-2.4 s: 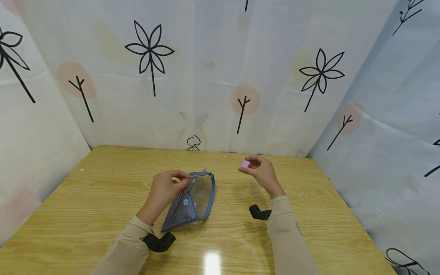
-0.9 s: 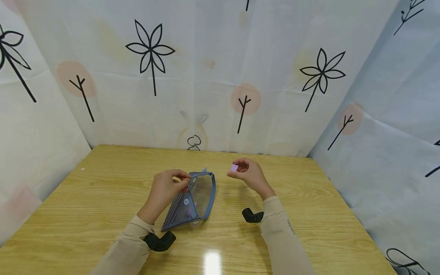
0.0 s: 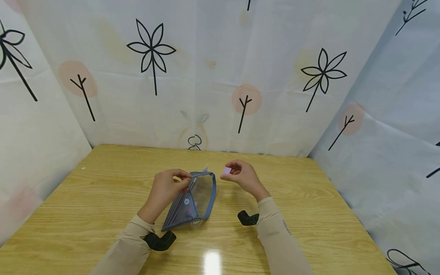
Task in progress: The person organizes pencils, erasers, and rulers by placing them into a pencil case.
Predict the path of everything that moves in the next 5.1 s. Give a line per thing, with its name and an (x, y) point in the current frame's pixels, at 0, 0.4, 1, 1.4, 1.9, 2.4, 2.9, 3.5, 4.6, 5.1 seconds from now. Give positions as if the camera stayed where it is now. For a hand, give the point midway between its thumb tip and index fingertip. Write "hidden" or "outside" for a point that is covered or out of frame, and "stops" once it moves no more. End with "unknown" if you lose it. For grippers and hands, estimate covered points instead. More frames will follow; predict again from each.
small pink eraser: (227, 171) (224, 173) (219, 176) (215, 178) (211, 180) (205, 186) (203, 187) (202, 189) (199, 194) (198, 195)
right hand: (223, 173) (220, 174) (214, 177) (211, 180) (207, 183) (201, 187) (199, 189) (198, 193) (196, 196) (195, 197)

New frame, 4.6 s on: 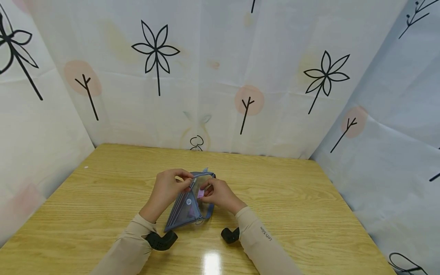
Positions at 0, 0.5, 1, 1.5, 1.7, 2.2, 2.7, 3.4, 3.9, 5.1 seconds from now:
left hand: (191, 181) (191, 181) (191, 181) (191, 181) (191, 181) (191, 181) (191, 181) (193, 182) (198, 187) (207, 200)
right hand: (198, 196) (197, 198) (197, 199) (198, 198) (198, 199) (199, 199) (199, 200) (199, 199) (208, 192) (216, 187)

